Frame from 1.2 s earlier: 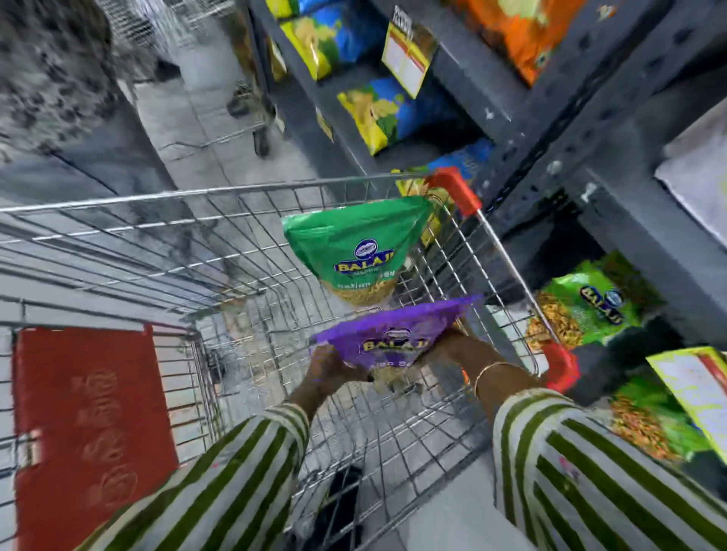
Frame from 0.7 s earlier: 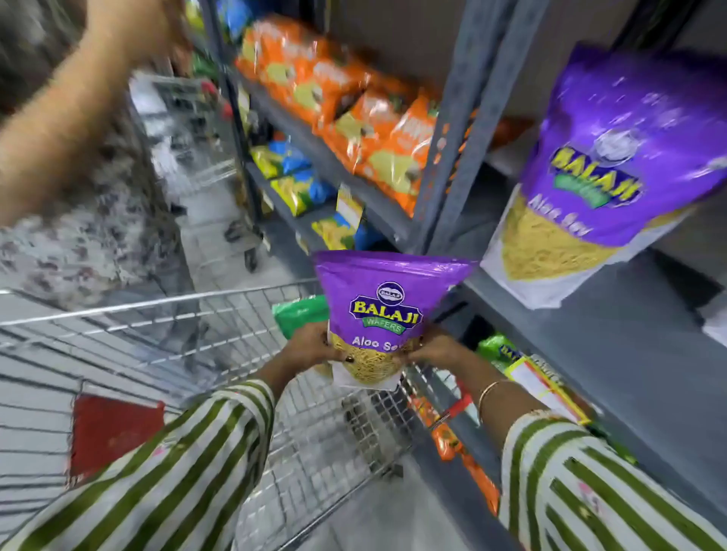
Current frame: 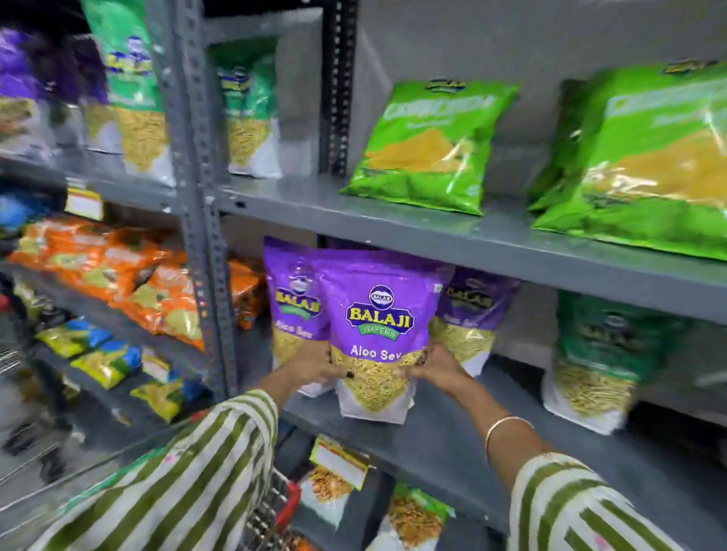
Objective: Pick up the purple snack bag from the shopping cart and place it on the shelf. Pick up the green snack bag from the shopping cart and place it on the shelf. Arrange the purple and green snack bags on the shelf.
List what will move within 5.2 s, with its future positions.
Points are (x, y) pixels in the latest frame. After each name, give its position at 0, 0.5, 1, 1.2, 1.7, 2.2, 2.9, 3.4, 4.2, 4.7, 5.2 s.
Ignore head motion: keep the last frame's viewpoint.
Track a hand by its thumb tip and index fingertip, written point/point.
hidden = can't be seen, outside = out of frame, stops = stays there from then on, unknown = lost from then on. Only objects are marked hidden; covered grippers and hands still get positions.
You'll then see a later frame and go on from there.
purple Aloo Sev snack bag: (378, 335) (434, 348) stops
green Ratlami Sev snack bag: (129, 489) (129, 489) (129, 489) (129, 489) (151, 507) (150, 500) (256, 389) (535, 409) (620, 416) (671, 442) (672, 441)
left hand: (344, 385)/(346, 368) (400, 384)/(397, 370) (276, 422)/(276, 428) (161, 492)/(153, 503) outside outside (247, 458)/(245, 430) (502, 464)/(482, 431) (575, 461)/(561, 436) (623, 494)/(601, 473) (430, 414)/(383, 370)
right hand: (398, 382)/(397, 361) (446, 398)/(445, 372) (376, 439)/(397, 448) (260, 446)/(275, 447) (182, 538)/(202, 503) (177, 535)/(189, 510) (288, 447)/(302, 415) (543, 482)/(552, 441) (606, 481)/(615, 452) (657, 513)/(666, 499) (469, 441)/(486, 420)

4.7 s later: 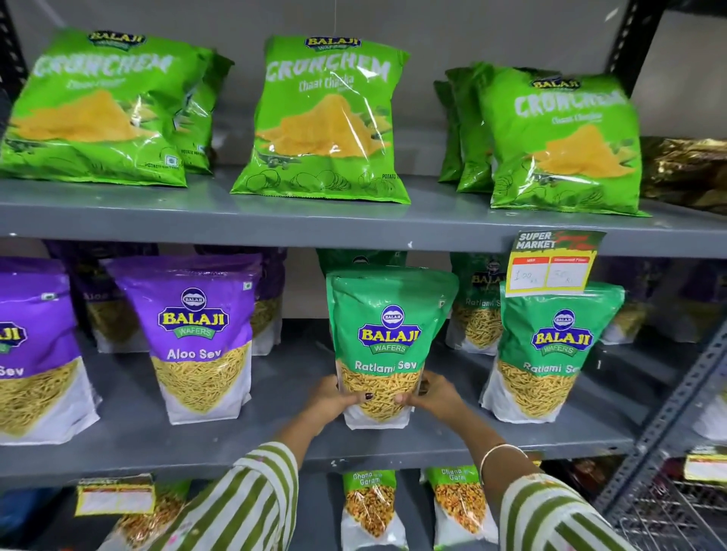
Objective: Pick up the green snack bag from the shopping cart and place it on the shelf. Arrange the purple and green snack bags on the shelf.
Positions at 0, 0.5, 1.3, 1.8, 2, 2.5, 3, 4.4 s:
purple Aloo Sev snack bag: (195, 337) (195, 337) (219, 346) (211, 347) stops
green Ratlami Sev snack bag: (384, 345) (383, 344) (383, 344) (383, 344) (383, 344) (383, 344) (381, 345) (363, 355)
green Ratlami Sev snack bag: (549, 352) (549, 352) (549, 352) (549, 352) (549, 352) (549, 352) (549, 352) (526, 349)
left hand: (369, 397)/(360, 387) (205, 401)/(143, 377) (209, 397)/(181, 390) (192, 398)/(168, 390) (194, 397)/(167, 384) (334, 405)/(309, 365) (363, 403)/(341, 381) (525, 364)/(503, 361)
right hand: (390, 400)/(402, 386) (246, 410)/(270, 383) (231, 399)/(267, 377) (215, 397)/(257, 373) (215, 398)/(257, 373) (373, 450)/(394, 456) (389, 403)/(401, 377) (554, 400)/(563, 386)

